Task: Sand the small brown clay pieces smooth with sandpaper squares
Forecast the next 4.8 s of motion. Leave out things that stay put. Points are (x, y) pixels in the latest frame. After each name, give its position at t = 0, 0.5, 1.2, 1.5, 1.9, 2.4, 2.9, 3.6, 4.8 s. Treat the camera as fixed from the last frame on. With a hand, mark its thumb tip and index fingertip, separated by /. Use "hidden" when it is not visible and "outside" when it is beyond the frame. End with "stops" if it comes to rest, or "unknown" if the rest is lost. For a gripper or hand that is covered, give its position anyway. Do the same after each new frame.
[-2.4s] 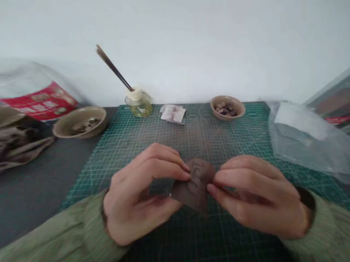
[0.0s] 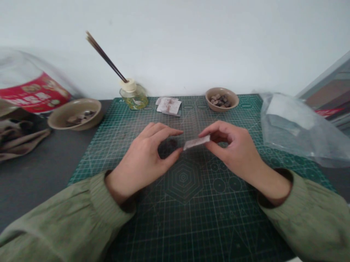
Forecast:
worn folded sandpaper square: (197, 143) (191, 143) (200, 135) (197, 147) (198, 143) (196, 150) (201, 151) (202, 156) (197, 162)
small brown clay piece: hidden hidden (175, 143) (183, 147) (186, 150) (186, 151) (189, 150) (189, 158) (188, 160)
left hand: (182, 149)/(184, 137) (182, 147)/(185, 145) (175, 147)/(177, 143) (183, 153)/(187, 148) (185, 154)/(191, 150) (187, 156)/(188, 153) (189, 155)/(194, 150) (187, 161)/(190, 159) (190, 162)/(183, 164)
right hand: (202, 142)/(201, 138) (208, 127)/(195, 138) (207, 138)/(200, 136) (206, 147)/(193, 143) (201, 148)/(203, 145) (193, 154)/(195, 148) (193, 153)/(199, 146) (194, 152)/(198, 151) (185, 162)/(192, 157)

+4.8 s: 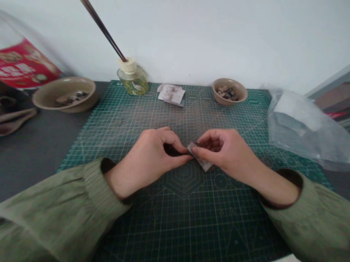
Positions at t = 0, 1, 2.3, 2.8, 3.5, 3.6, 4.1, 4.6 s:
worn folded sandpaper square: (200, 156) (207, 154) (200, 159) (201, 158) (206, 157) (207, 153) (210, 147) (209, 152)
left hand: (192, 156)/(184, 157) (191, 155)/(192, 151) (190, 156)/(187, 153) (191, 156)/(187, 154) (192, 157)/(188, 154) (191, 157)/(188, 154) (192, 152)/(197, 148) (193, 154)/(196, 151)
right hand: (187, 155)/(194, 150) (196, 152)/(201, 147) (188, 158)/(196, 153) (188, 156)/(197, 151) (194, 153)/(201, 150) (194, 150)/(202, 147) (196, 142)/(205, 139) (195, 150)/(204, 144)

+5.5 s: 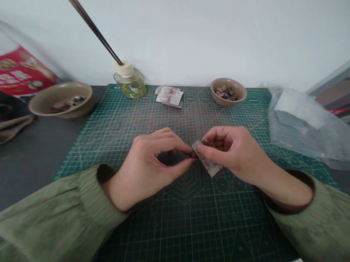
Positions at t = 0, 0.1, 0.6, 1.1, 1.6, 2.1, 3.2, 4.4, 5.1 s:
worn folded sandpaper square: (207, 158) (209, 158) (213, 148) (211, 156) (215, 154) (211, 159) (204, 160) (207, 161) (203, 163)
left hand: (193, 157)/(196, 156) (192, 158)/(196, 155) (193, 158)/(198, 155) (193, 156)/(196, 151) (188, 155)/(196, 150) (192, 156)/(201, 150) (190, 157)/(191, 157) (195, 162)/(193, 157) (192, 160)/(190, 158)
right hand: (192, 157)/(201, 150) (192, 157)/(201, 149) (199, 146)/(208, 139) (195, 156)/(205, 149) (201, 149)/(208, 144) (197, 158)/(204, 149) (189, 159)/(197, 153) (193, 160)/(199, 155) (189, 161)/(198, 156)

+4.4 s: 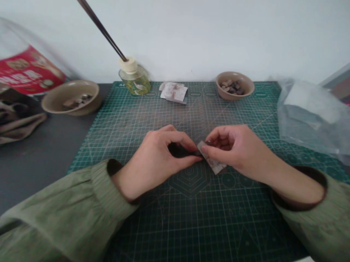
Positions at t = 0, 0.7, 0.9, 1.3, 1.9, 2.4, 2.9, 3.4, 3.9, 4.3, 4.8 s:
worn folded sandpaper square: (212, 157) (208, 159) (208, 158) (211, 160) (215, 147) (208, 140) (206, 135) (197, 133) (199, 137) stops
small brown clay piece: (198, 154) (196, 154) (195, 153) (197, 154) (195, 145) (193, 140) hidden hidden hidden hidden hidden
left hand: (199, 157)/(197, 153) (196, 156)/(194, 154) (196, 156)/(195, 154) (197, 156)/(194, 154) (193, 148)/(192, 145) (191, 145)/(190, 139) (200, 139)/(206, 142) (203, 145)/(192, 144) (203, 144)/(191, 144) (205, 147)/(201, 145) (202, 145)/(195, 147)
right hand: (198, 156)/(204, 151) (194, 156)/(203, 152) (194, 156)/(203, 152) (196, 157)/(205, 154) (203, 143)/(210, 141) (207, 132)/(206, 132) (208, 135)/(209, 135) (204, 140)/(207, 126) (205, 137)/(211, 137) (206, 134)/(213, 138) (203, 143)/(210, 140)

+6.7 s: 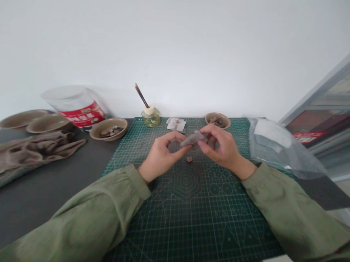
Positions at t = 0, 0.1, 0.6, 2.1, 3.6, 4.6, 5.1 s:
left hand: (192, 147)/(188, 144) (193, 149)/(189, 146) (192, 147)/(188, 144) (188, 142)/(180, 152) (190, 144)/(180, 153) (190, 161)/(189, 159) (189, 159)/(188, 157)
right hand: (199, 143)/(199, 137) (198, 142)/(200, 142) (196, 141)/(199, 148) (198, 139)/(199, 143) (197, 140)/(200, 145) (201, 135)/(203, 141) (201, 137)/(200, 138)

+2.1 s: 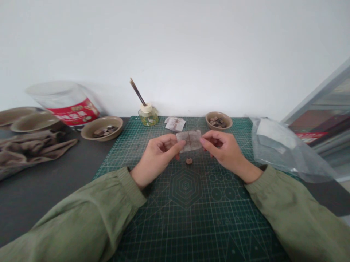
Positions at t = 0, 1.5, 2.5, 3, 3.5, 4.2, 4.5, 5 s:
worn folded sandpaper square: (189, 140) (189, 141) (196, 137) (194, 140) (194, 131) (192, 131) (189, 135) (187, 128)
left hand: (189, 143)/(179, 154) (190, 145)/(179, 155) (190, 163)/(189, 161) (189, 161)/(188, 159) (189, 160)/(188, 158) (192, 160)/(194, 148) (192, 160)/(193, 150) (182, 141)/(178, 133)
right hand: (199, 140)/(200, 144) (197, 141)/(201, 146) (202, 136)/(204, 142) (202, 138)/(200, 139) (204, 135)/(200, 131) (202, 136)/(197, 134) (204, 136)/(195, 135) (205, 135)/(196, 134)

